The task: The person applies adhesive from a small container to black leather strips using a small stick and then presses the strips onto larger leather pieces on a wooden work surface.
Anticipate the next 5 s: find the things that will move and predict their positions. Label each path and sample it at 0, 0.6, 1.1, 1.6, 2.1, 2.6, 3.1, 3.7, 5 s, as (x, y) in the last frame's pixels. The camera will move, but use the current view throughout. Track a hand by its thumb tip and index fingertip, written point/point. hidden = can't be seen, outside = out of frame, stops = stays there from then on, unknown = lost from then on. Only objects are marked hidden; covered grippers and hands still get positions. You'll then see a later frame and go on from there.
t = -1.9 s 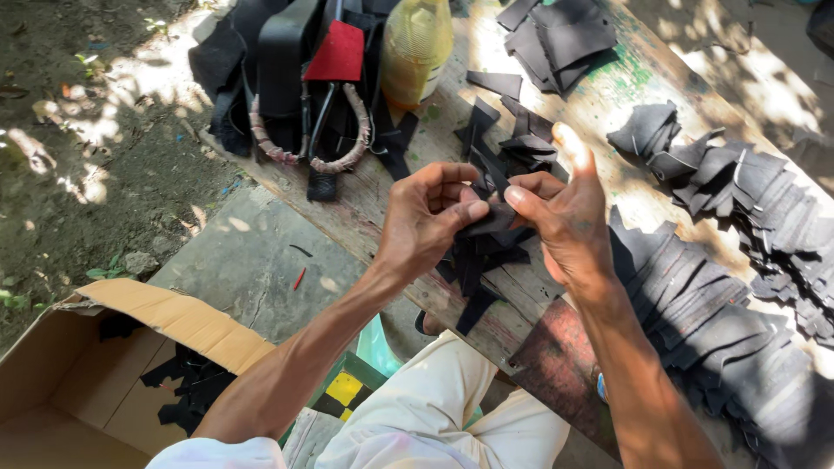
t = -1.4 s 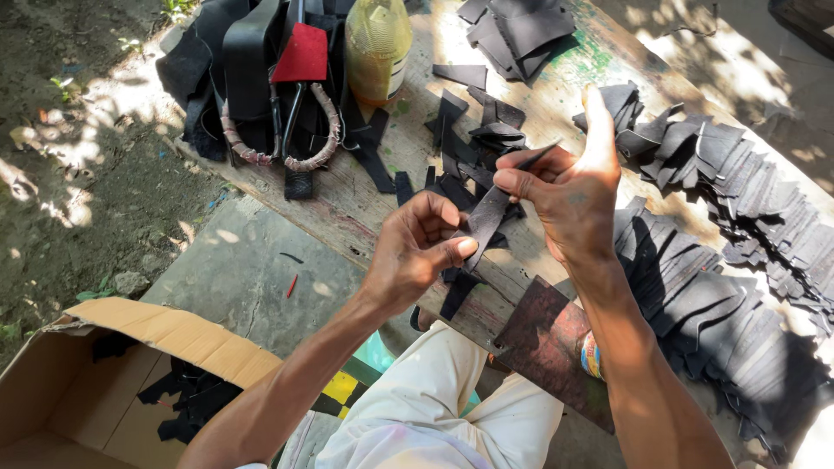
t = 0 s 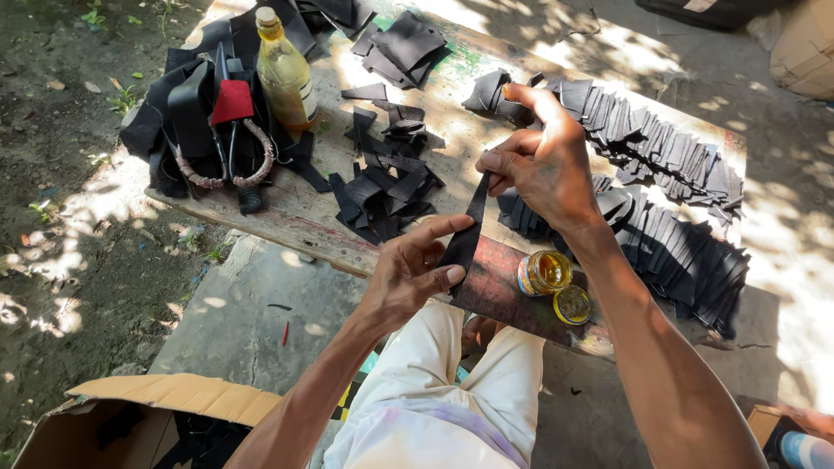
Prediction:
long tapered black leather strip: (469, 232) (511, 251) (509, 240) (509, 245) (505, 247) (510, 251) (487, 254) (491, 252) (517, 251)
left hand: (464, 274)/(468, 224) (496, 294)/(509, 242) (505, 274)/(508, 210) (507, 280)/(513, 204) (506, 264)/(501, 204) (519, 280)/(511, 207) (490, 284)/(489, 214) (493, 285)/(490, 217) (515, 280)/(520, 207)
right hand: (480, 159)/(507, 91) (527, 171)/(558, 114) (592, 213)/(637, 177) (519, 298)/(542, 247) (516, 295)/(556, 248) (520, 298)/(556, 241) (564, 300)/(544, 279) (580, 304)/(557, 290) (535, 288)/(535, 246)

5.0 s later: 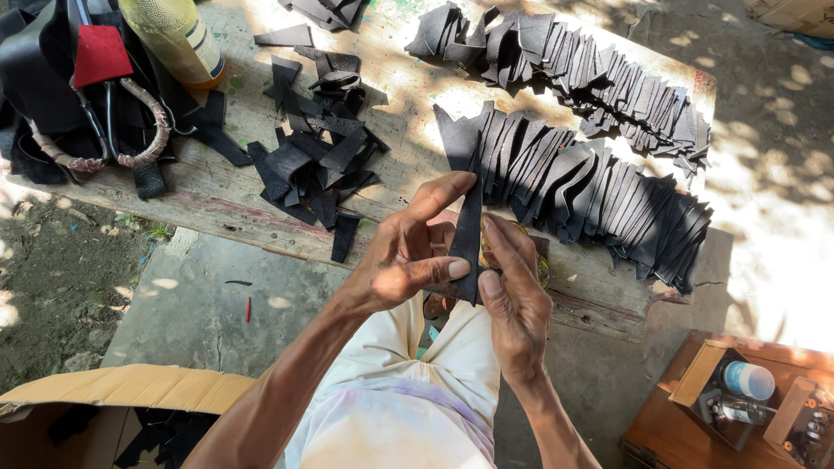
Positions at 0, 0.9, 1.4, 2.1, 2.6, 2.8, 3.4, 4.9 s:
long tapered black leather strip: (467, 234) (463, 222) (457, 215) (454, 209) (452, 201) (450, 201) (454, 197) (494, 254)
left hand: (463, 271)/(469, 181) (468, 264)/(462, 168) (464, 255)/(455, 163) (460, 247)/(450, 164) (461, 244)/(447, 158) (460, 240)/(445, 153) (462, 237)/(447, 151) (490, 298)/(493, 204)
right hand: (487, 277)/(487, 227) (480, 295)/(479, 245) (474, 296)/(478, 250) (472, 301)/(479, 259) (495, 312)/(481, 250) (494, 314)/(482, 253) (493, 321)/(483, 255) (533, 260)/(519, 202)

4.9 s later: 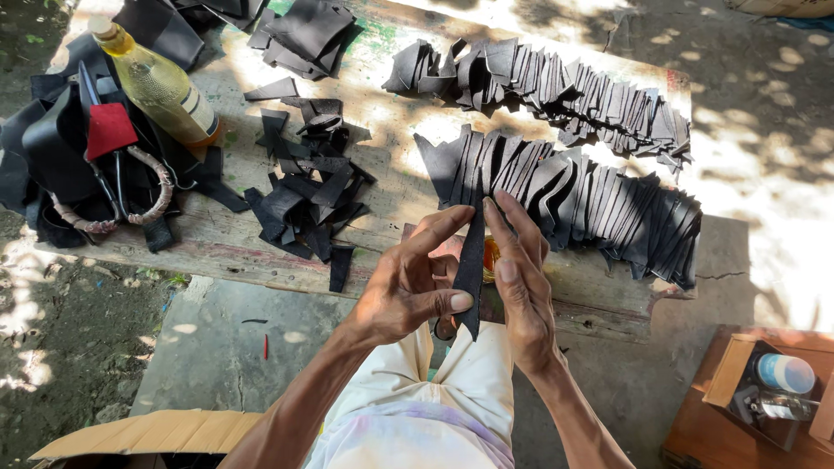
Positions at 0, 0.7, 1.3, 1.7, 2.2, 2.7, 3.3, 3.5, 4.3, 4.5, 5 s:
long tapered black leather strip: (470, 263) (477, 262) (484, 245) (512, 68) (514, 62) hidden hidden hidden hidden hidden hidden
short black leather strip: hidden hidden hidden hidden hidden hidden (286, 190) (413, 271) (477, 271) (479, 268) (474, 255)
left hand: (468, 306)/(467, 216) (478, 302)/(481, 214) (480, 284)/(487, 196) (500, 88)/(520, 39) (500, 68)/(508, 48) (351, 198)/(329, 188) (292, 193)/(289, 164) (416, 283)/(399, 234) (472, 295)/(471, 246) (476, 289)/(474, 241) (472, 276)/(468, 228)
right hand: (506, 264)/(489, 210) (508, 263)/(496, 219) (523, 284)/(505, 236) (569, 298)/(568, 266) (539, 306)/(517, 281) (542, 296)/(515, 280) (525, 302)/(508, 282) (520, 295)/(508, 282) (499, 282)/(508, 237) (500, 282)/(507, 239) (498, 290)/(492, 250)

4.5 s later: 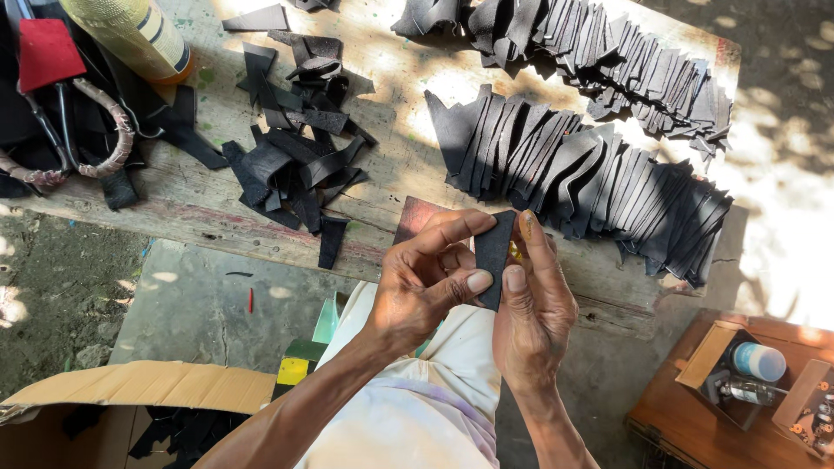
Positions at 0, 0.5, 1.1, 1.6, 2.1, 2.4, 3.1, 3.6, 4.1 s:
short black leather strip: (493, 255) (489, 240) (482, 225) (522, 68) hidden hidden hidden hidden hidden
wide black leather piece: hidden hidden hidden hidden hidden hidden (307, 156) (460, 213) (489, 239)
left hand: (487, 281)/(490, 223) (484, 265)/(485, 206) (477, 247)/(476, 194) (519, 71)/(520, 30) (539, 8)/outside (402, 23)/(392, 29) (297, 165)/(274, 164) (446, 221)/(405, 208) (460, 239)/(448, 213)
right hand: (514, 272)/(528, 223) (512, 283)/(511, 236) (504, 318)/(501, 258) (548, 288)/(530, 261) (563, 300)/(538, 274) (568, 284)/(541, 265) (544, 287)/(533, 270) (472, 242)/(530, 167) (523, 240)/(588, 162)

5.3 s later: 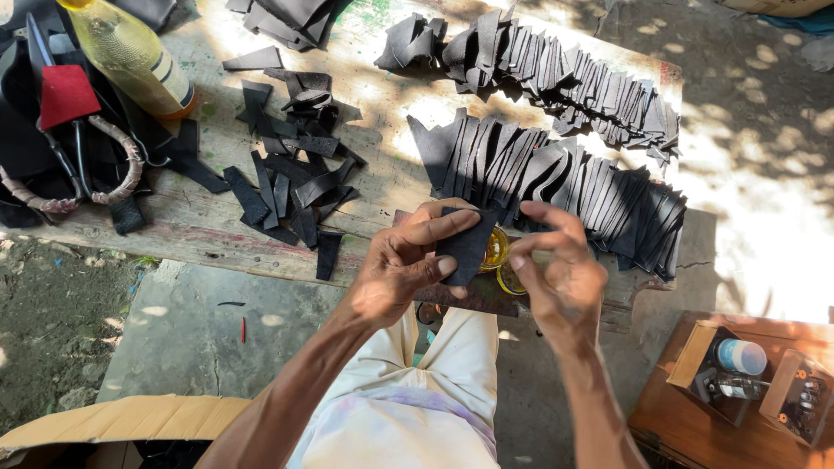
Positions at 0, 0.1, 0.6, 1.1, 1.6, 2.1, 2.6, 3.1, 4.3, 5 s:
wide black leather piece: (468, 242) (475, 240) (477, 236) (483, 246) (480, 241) (483, 242) (478, 238) (456, 220) (465, 212) (482, 231)
left hand: (458, 263)/(473, 217) (464, 261)/(481, 215) (476, 259)/(486, 212) (478, 273)/(488, 219) (476, 266)/(487, 213) (477, 269)/(489, 214) (472, 266)/(483, 208) (452, 247)/(458, 187) (465, 240)/(463, 179) (478, 260)/(487, 200)
right hand: (510, 252)/(511, 241) (509, 256)/(527, 217) (492, 261)/(552, 204) (510, 268)/(521, 220) (510, 274)/(508, 241) (507, 274)/(514, 227) (498, 280)/(507, 245) (506, 279)/(496, 268) (491, 285)/(501, 248) (498, 290)/(517, 203)

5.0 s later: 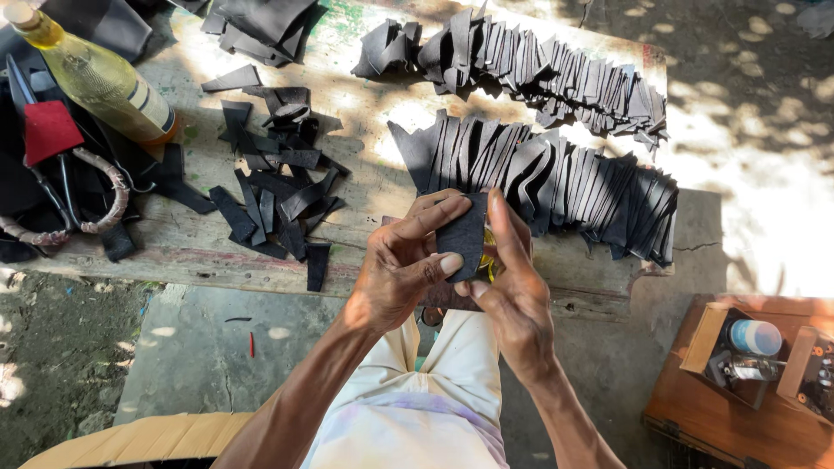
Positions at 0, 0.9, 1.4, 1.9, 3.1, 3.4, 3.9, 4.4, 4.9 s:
wide black leather piece: (463, 234) (464, 32) (473, 54) hidden hidden hidden hidden hidden hidden
small wedge-shaped black leather strip: (317, 266) (317, 266) (317, 266) (317, 266) (273, 256) hidden hidden hidden hidden
bunch of black leather scraps: hidden hidden hidden (300, 203) (240, 168) (195, 217) stops
flared black leather strip: hidden hidden hidden hidden hidden hidden hidden (292, 65) (217, 176)
left hand: (461, 264)/(466, 202) (455, 43)/(464, 4) (446, 52)/(468, 19) (341, 80)/(327, 58) (286, 267)/(280, 260) (234, 233)/(236, 234) (285, 60)/(284, 67) (282, 66)/(269, 50) (211, 171)/(207, 155)
right hand: (485, 292)/(496, 203) (542, 288)/(537, 246) (546, 283)/(541, 242) (545, 285)/(553, 246) (294, 183)/(309, 107) (312, 183)/(347, 120) (338, 219)/(359, 156) (297, 210)/(317, 145) (356, 251)/(348, 194)

